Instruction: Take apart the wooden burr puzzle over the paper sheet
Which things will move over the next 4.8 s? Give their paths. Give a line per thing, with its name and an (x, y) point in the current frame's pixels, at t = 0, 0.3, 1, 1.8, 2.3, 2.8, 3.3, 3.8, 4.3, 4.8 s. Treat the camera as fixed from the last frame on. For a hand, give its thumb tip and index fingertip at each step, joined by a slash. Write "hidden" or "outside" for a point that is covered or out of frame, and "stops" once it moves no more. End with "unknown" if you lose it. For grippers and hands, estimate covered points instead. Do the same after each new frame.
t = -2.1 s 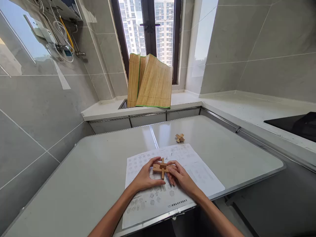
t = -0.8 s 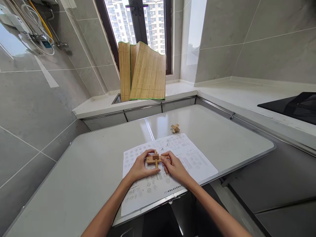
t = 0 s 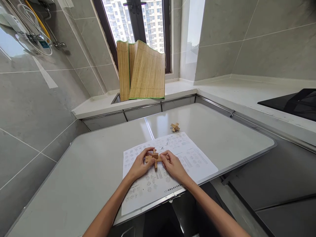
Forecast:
slotted wooden puzzle piece: (156, 162) (155, 153) (154, 157) (153, 160) (153, 160) (154, 161) stops
left hand: (155, 159)/(155, 149) (155, 161)/(154, 148) (159, 167)/(154, 146) (158, 171)/(155, 148) (158, 171)/(155, 149) (160, 170)/(154, 148) stops
right hand: (160, 155)/(161, 159) (160, 157)/(161, 158) (160, 158)/(164, 160) (158, 161)/(156, 162) (159, 160)/(156, 161) (159, 160)/(156, 160) (158, 164)/(158, 170) (158, 163)/(157, 168) (158, 163)/(161, 169) (157, 166)/(157, 170)

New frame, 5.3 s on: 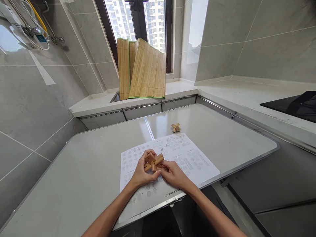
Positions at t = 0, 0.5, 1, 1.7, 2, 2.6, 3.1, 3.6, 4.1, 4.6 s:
dark notched wooden puzzle piece: (152, 159) (155, 162) (156, 160) (158, 159) (158, 155) (145, 153) (139, 151) (135, 153) (132, 156) (132, 156)
notched wooden puzzle piece: (154, 163) (154, 168) (154, 163) (154, 163) (157, 159) (161, 148) (157, 155) (157, 155) (155, 156) (155, 158)
slotted wooden puzzle piece: (154, 165) (157, 167) (158, 163) (160, 161) (159, 159) (164, 149) (160, 155) (160, 155) (156, 157) (162, 160)
left hand: (161, 172)/(155, 157) (162, 176)/(159, 157) (164, 175)/(158, 152) (166, 176)/(158, 146) (166, 171)/(161, 153) (147, 150)/(149, 150) (140, 149)/(139, 152) (137, 148)/(134, 151) (151, 152)/(154, 156) (153, 154)/(155, 161)
right hand: (157, 170)/(158, 174) (160, 158)/(167, 169) (162, 157)/(166, 167) (164, 155)/(165, 169) (165, 153)/(164, 167) (170, 149)/(167, 162) (164, 153)/(164, 166) (163, 153)/(164, 166) (161, 155)/(160, 166) (163, 159)/(157, 156)

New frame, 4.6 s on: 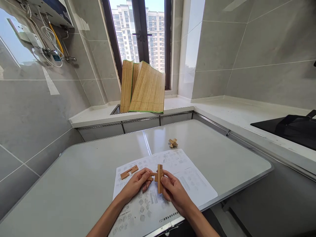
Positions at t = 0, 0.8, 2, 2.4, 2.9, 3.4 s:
notched wooden puzzle piece: (154, 176) (154, 175) (150, 169) (154, 176) (155, 180) (156, 180)
slotted wooden puzzle piece: (160, 179) (163, 177) (163, 178) (162, 183) (161, 185) (160, 186)
left hand: (151, 172)/(153, 179) (150, 171)/(152, 177) (149, 169)/(148, 174) (154, 177)/(149, 183) (153, 182)/(147, 188) (157, 196)/(169, 180)
right hand: (161, 177)/(155, 174) (165, 173)/(159, 171) (162, 178)/(164, 166) (164, 180)/(164, 172) (164, 181)/(164, 175) (178, 178)/(176, 169)

